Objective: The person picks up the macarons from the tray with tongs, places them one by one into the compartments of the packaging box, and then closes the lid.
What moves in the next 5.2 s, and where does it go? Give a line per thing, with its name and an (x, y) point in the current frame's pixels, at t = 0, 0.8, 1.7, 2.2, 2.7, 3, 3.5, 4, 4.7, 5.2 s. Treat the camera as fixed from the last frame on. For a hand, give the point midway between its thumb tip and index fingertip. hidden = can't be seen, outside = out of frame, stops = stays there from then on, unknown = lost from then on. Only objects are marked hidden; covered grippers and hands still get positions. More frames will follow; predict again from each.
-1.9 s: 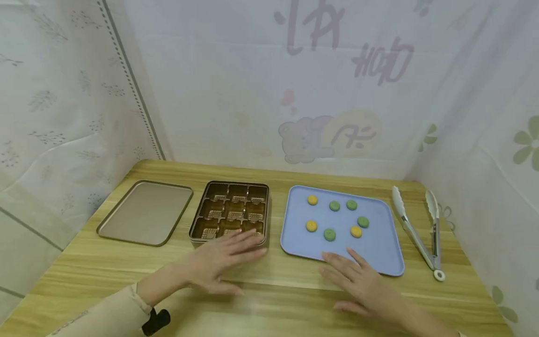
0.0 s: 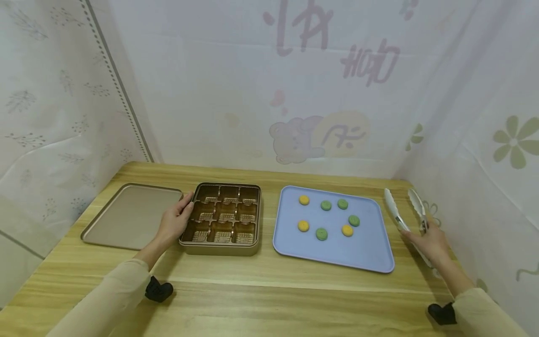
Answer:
metal tongs with white tips: (413, 226) (399, 233) (385, 238) (384, 239) (385, 237) (377, 232) (320, 229) (283, 233) (278, 233) (277, 234)
green macaron: (354, 221) (354, 221) (354, 221) (354, 221) (355, 218) (347, 211) (287, 214) (248, 228) (242, 232) (243, 238)
right hand: (409, 231) (403, 245) (391, 250) (390, 250) (390, 250) (381, 245) (328, 240) (290, 241) (281, 238) (283, 240)

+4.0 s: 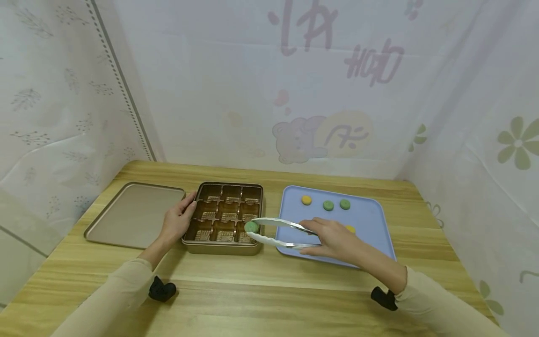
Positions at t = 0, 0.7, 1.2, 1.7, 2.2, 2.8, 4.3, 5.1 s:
metal tongs with white tips: (286, 233) (281, 233) (280, 233) (322, 236) (355, 246) (357, 249) (339, 238) (267, 232)
green macaron: (251, 227) (244, 231) (245, 237) stops
green macaron: (324, 234) (324, 234) (324, 234) (324, 234) (324, 234) (324, 234) (308, 223) (231, 224)
right hand: (293, 241) (283, 238) (285, 239) (327, 245) (359, 258) (364, 260) (345, 250) (272, 238)

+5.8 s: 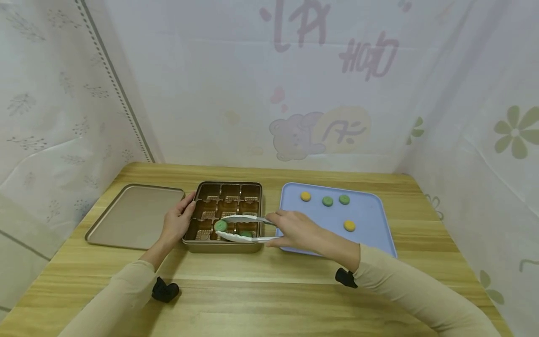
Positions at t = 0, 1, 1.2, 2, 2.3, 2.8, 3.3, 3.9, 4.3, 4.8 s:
metal tongs with white tips: (254, 229) (263, 231) (276, 228) (348, 215) (361, 214) (368, 214) stops
right hand: (259, 234) (267, 236) (279, 236) (348, 228) (365, 228) (375, 224) stops

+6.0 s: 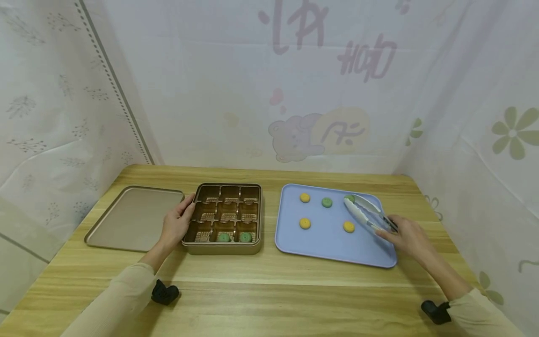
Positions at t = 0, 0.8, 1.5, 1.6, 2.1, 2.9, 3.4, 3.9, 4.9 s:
metal tongs with white tips: (372, 215) (347, 212) (302, 212) (295, 211) (279, 213) (274, 212) (272, 211) (274, 213) (336, 214)
green macaron: (349, 198) (320, 195) (274, 199) (266, 200) (251, 204) (246, 206) (247, 219) stops
right hand: (376, 226) (350, 227) (307, 225) (300, 223) (285, 222) (277, 221) (276, 221) (280, 224) (341, 225)

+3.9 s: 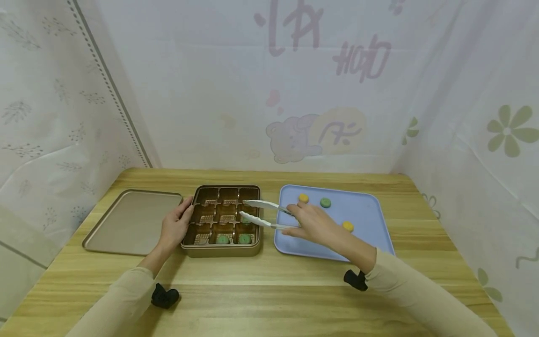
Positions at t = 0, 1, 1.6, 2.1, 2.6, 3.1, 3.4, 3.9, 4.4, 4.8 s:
metal tongs with white tips: (273, 214) (334, 214) (351, 215) (349, 215) (349, 215) (349, 215) (349, 215) (350, 213) (330, 210) (302, 210)
green macaron: (325, 202) (325, 202) (325, 202) (325, 202) (325, 202) (325, 202) (326, 202) (326, 199) (305, 196) (275, 197)
right hand: (279, 225) (340, 225) (357, 228) (355, 227) (354, 226) (354, 228) (354, 228) (354, 226) (335, 224) (307, 222)

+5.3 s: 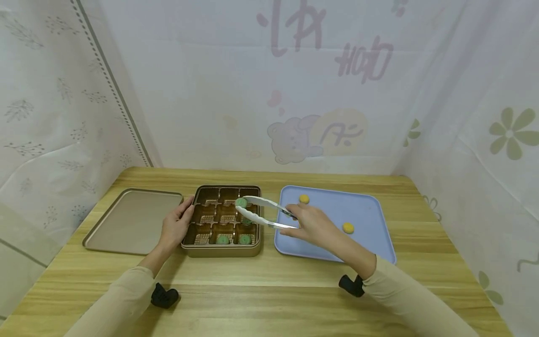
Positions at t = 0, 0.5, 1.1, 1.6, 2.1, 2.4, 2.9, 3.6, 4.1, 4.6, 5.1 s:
metal tongs with white tips: (269, 213) (255, 215) (250, 215) (248, 217) (248, 218) (249, 218) (271, 221) (345, 230) (375, 242) stops
green macaron: (241, 203) (227, 207) (223, 209) (221, 212) (227, 220) stops
right hand: (277, 225) (262, 223) (255, 222) (252, 223) (253, 223) (254, 224) (277, 233) (349, 242) (379, 253) (383, 257) (382, 258)

